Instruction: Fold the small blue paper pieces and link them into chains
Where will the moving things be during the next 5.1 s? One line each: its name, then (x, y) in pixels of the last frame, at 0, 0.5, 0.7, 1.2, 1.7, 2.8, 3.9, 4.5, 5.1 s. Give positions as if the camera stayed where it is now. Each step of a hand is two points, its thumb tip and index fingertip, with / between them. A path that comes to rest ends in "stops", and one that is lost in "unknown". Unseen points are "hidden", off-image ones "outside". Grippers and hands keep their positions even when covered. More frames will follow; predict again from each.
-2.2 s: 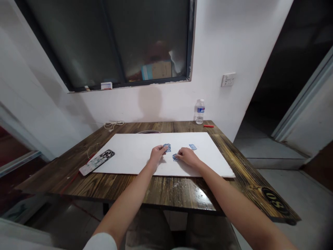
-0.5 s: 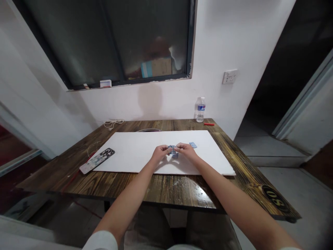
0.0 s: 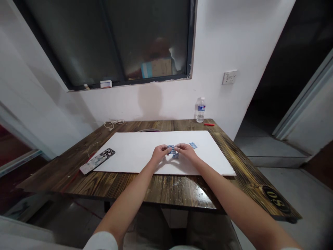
right hand: (173, 148)/(175, 150) (174, 149)/(176, 152) (174, 148)/(177, 151) (177, 148)/(178, 147) (178, 150)/(177, 149) (179, 149)/(179, 150) (179, 152)/(179, 152) (173, 151)/(177, 153) (175, 149)/(176, 151)

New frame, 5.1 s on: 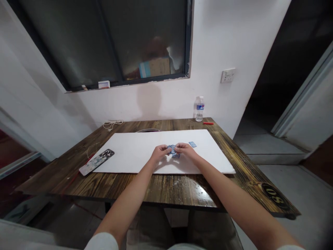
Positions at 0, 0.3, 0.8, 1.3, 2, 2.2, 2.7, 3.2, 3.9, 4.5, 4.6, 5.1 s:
left hand: (173, 149)/(171, 152) (172, 149)/(170, 152) (169, 145)/(167, 148) (170, 146)/(168, 148) (174, 150)/(172, 153) (174, 150)/(171, 153) (172, 148)/(169, 151) (170, 146)/(168, 146) (168, 145)/(165, 147) (171, 148)/(170, 149) (172, 149)/(171, 149) (168, 145)/(167, 147)
right hand: (174, 149)/(176, 151) (174, 149)/(176, 151) (179, 150)/(183, 154) (180, 155)/(182, 156) (172, 152)/(177, 153) (173, 150)/(177, 153) (175, 149)/(180, 146) (183, 153)/(182, 152) (182, 154)/(186, 156) (179, 156)/(179, 153) (179, 156)/(178, 153) (177, 160)/(174, 156)

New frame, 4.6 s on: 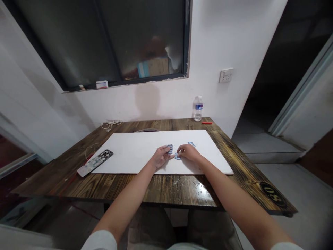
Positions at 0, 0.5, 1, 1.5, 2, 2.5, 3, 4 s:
deck of small blue patterned cards: (170, 149) (166, 147) (164, 146) (169, 148) (170, 148) (166, 146) (170, 149) (167, 147)
small stack of blue patterned cards: (178, 156) (176, 156) (180, 148) hidden hidden hidden hidden (183, 146)
left hand: (171, 149)/(170, 149) (167, 146)/(166, 147) (165, 144)/(163, 146) (171, 147)/(169, 149) (171, 148)/(171, 151) (168, 146)/(166, 148) (172, 150)/(170, 152) (169, 145)/(167, 148)
right hand: (178, 156)/(177, 153) (176, 160)/(173, 156) (183, 150)/(179, 151) (172, 149)/(173, 148) (172, 148)/(176, 152) (171, 156)/(172, 151) (171, 150)/(175, 150) (174, 159)/(175, 158)

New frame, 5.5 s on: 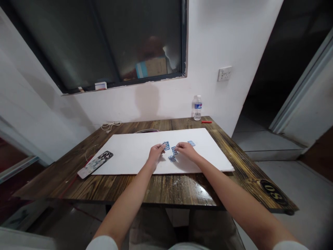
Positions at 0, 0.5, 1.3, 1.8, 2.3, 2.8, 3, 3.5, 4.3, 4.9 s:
left hand: (167, 144)/(165, 148) (169, 146)/(168, 149) (172, 148)/(169, 151) (167, 145)/(166, 148) (172, 149)/(170, 152) (171, 148)/(170, 150) (171, 147)/(169, 149) (168, 145)/(166, 147) (171, 149)/(168, 151) (168, 146)/(166, 148)
right hand: (175, 149)/(176, 151) (175, 153)/(177, 155) (173, 148)/(175, 150) (175, 153)/(178, 155) (172, 152)/(176, 151) (173, 148)/(176, 151) (174, 147)/(176, 150) (177, 156)/(180, 157) (178, 159)/(177, 156) (176, 164)/(174, 152)

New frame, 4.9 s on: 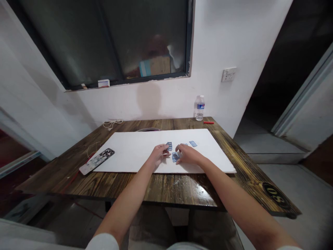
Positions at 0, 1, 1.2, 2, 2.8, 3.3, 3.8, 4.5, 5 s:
small stack of blue patterned cards: (176, 157) (173, 148) (173, 148) (173, 148) (173, 148) (173, 148) (173, 148) hidden hidden
small blue patterned card: hidden hidden hidden (174, 148) (173, 159) stops
small blue patterned card: hidden hidden hidden hidden (175, 148) (176, 147) (175, 157) stops
left hand: (170, 145)/(168, 147) (171, 145)/(169, 147) (172, 146)/(169, 148) (171, 145)/(169, 146) (175, 150)/(173, 151) (174, 147)/(172, 150) (170, 144)/(168, 146) (175, 148)/(172, 151) (172, 145)/(169, 148)
right hand: (177, 163)/(175, 151) (172, 156)/(172, 155) (172, 151)/(173, 149) (173, 152)/(176, 149) (173, 150)/(178, 150) (174, 148)/(176, 146) (174, 156)/(175, 152) (173, 148)/(178, 151) (175, 147)/(178, 144)

